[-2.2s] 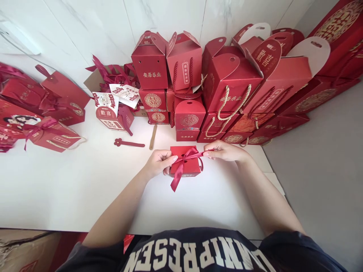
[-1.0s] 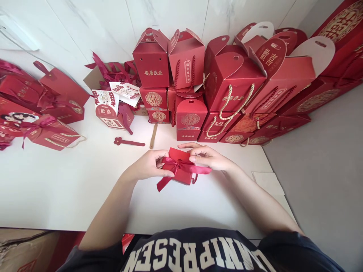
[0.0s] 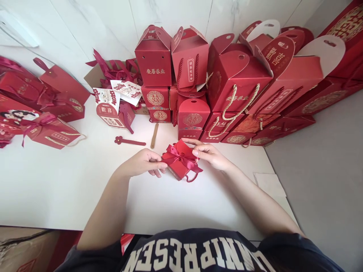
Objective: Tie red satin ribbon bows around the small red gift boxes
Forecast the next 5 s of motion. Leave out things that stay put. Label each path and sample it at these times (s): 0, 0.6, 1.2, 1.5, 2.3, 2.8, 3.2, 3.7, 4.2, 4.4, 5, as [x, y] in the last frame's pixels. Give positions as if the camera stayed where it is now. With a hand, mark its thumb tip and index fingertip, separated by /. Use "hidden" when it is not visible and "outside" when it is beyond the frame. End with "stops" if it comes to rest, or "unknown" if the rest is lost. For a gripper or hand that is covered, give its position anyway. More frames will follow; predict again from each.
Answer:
small red gift box with red cord handle: [180, 159] [182, 163] [183, 164] [183, 164] [182, 164] [177, 157] [178, 157] [179, 159] [177, 162] [177, 162] [180, 169]
red satin ribbon bow: [180, 157] [181, 161] [185, 160] [185, 160] [180, 161] [178, 157] [181, 156] [182, 157] [177, 160] [178, 160] [178, 167]
left hand: [168, 166]/[166, 171] [167, 173]/[163, 177] [179, 156]/[180, 156] [183, 159]/[183, 160] [172, 153]/[166, 158] [171, 154]/[163, 164] [177, 158]/[163, 164] [178, 158]/[162, 163] [175, 166]/[164, 166] [175, 168]/[169, 166] [173, 174]/[167, 170]
right hand: [192, 152]/[196, 162] [192, 150]/[197, 161] [192, 153]/[195, 163] [191, 153]/[198, 163] [190, 165]/[187, 163] [177, 180]/[166, 178] [181, 179]/[173, 180] [182, 188]/[173, 194] [190, 164]/[186, 163] [190, 158]/[189, 157] [190, 162]/[190, 163]

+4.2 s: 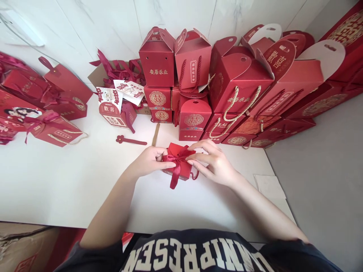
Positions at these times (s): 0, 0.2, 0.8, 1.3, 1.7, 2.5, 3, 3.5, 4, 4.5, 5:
small red gift box with red cord handle: [179, 162] [178, 161] [181, 168] [181, 168] [180, 168] [179, 169] [179, 167] [179, 167] [179, 162] [180, 165] [184, 172]
red satin ribbon bow: [179, 159] [179, 159] [179, 166] [179, 166] [179, 166] [178, 167] [179, 164] [179, 164] [181, 163] [182, 165] [181, 170]
left hand: [176, 165]/[165, 165] [176, 167]/[171, 166] [174, 173]/[168, 169] [174, 174]/[171, 170] [173, 175]/[162, 168] [169, 159]/[160, 169] [170, 160]/[160, 168] [172, 158]/[160, 167] [180, 162]/[161, 163] [182, 164]/[160, 162] [179, 180]/[170, 169]
right hand: [191, 164]/[187, 162] [191, 158]/[190, 156] [191, 162]/[191, 162] [191, 162]/[196, 167] [192, 162]/[198, 167] [198, 164]/[204, 170] [201, 164]/[206, 171] [204, 167]/[209, 170] [177, 185]/[171, 183] [176, 195]/[165, 198] [193, 154]/[189, 158]

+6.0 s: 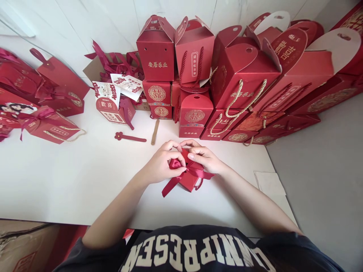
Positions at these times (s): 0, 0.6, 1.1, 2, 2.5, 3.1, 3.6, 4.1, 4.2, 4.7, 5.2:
small red gift box with red cord handle: [187, 171] [185, 169] [184, 168] [185, 168] [185, 168] [183, 166] [183, 166] [183, 166] [183, 167] [181, 166] [176, 162]
red satin ribbon bow: [186, 168] [184, 168] [183, 166] [184, 165] [183, 165] [184, 162] [183, 164] [183, 164] [183, 164] [180, 162] [174, 157]
left hand: [184, 168]/[184, 169] [175, 165]/[168, 168] [176, 176]/[164, 168] [174, 177]/[161, 166] [173, 176]/[161, 165] [171, 162]/[167, 170] [177, 158]/[164, 167] [176, 157]/[164, 166] [176, 157]/[165, 167] [173, 153]/[165, 159] [152, 152]/[145, 161]
right hand: [189, 155]/[193, 165] [195, 160]/[203, 167] [195, 160]/[201, 167] [198, 160]/[203, 166] [201, 159]/[204, 164] [206, 147]/[203, 155] [205, 168]/[212, 179] [206, 169]/[211, 179] [206, 170]/[211, 180] [211, 154]/[208, 159] [192, 153]/[190, 149]

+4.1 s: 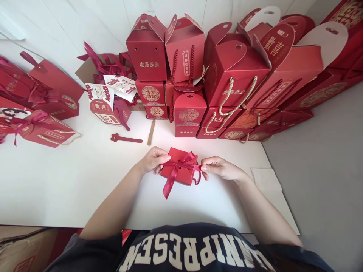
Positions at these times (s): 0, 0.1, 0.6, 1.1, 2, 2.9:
small red gift box with red cord handle: [179, 166] [179, 167] [176, 167] [171, 162] [175, 160] [179, 164]
red satin ribbon bow: [179, 164] [179, 165] [175, 164] [169, 159] [174, 158] [181, 158]
left hand: [172, 157]/[160, 167] [172, 157]/[161, 167] [168, 154]/[161, 159] [147, 153]/[141, 163] [161, 164]/[160, 173] [178, 155]/[177, 156]
right hand: [201, 168]/[207, 178] [202, 169]/[207, 179] [206, 153]/[204, 158] [187, 153]/[185, 149] [182, 145]/[180, 155] [179, 146]/[188, 152]

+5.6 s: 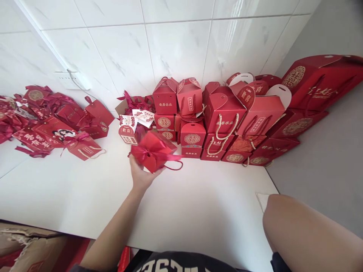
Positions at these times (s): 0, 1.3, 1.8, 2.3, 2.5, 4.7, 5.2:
small red gift box with red cord handle: [152, 152] [108, 135] stops
red satin ribbon bow: [149, 155] [104, 128] stops
white card with red print: [143, 117] [143, 117] [143, 117] [143, 117] [143, 117] [147, 107] [148, 106]
left hand: [164, 166]/[142, 150] [130, 136]/[114, 128] [163, 132]/[160, 122] [188, 169]/[188, 152] [188, 167]/[188, 154] [152, 113]/[145, 109] [156, 118]/[158, 114]

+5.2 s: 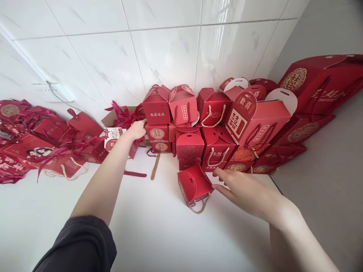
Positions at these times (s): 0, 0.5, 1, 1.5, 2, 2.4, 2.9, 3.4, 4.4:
long red satin ribbon: hidden hidden hidden hidden [140, 138] [146, 159] [170, 213] [182, 221] [226, 217]
left hand: [149, 130]/[151, 124] [151, 149]/[149, 149] [138, 156]/[140, 154] [147, 149]/[144, 145] [143, 141]/[137, 141] [148, 171]/[140, 174] [177, 181]/[173, 198] [202, 208]/[199, 211] [191, 217]/[181, 221]
right hand: [220, 182]/[220, 183] [221, 182]/[219, 181] [222, 182]/[219, 178] [222, 184]/[221, 182] [221, 186]/[220, 185] [220, 185]/[221, 188] [186, 227]/[175, 203] [204, 182]/[194, 180] unknown

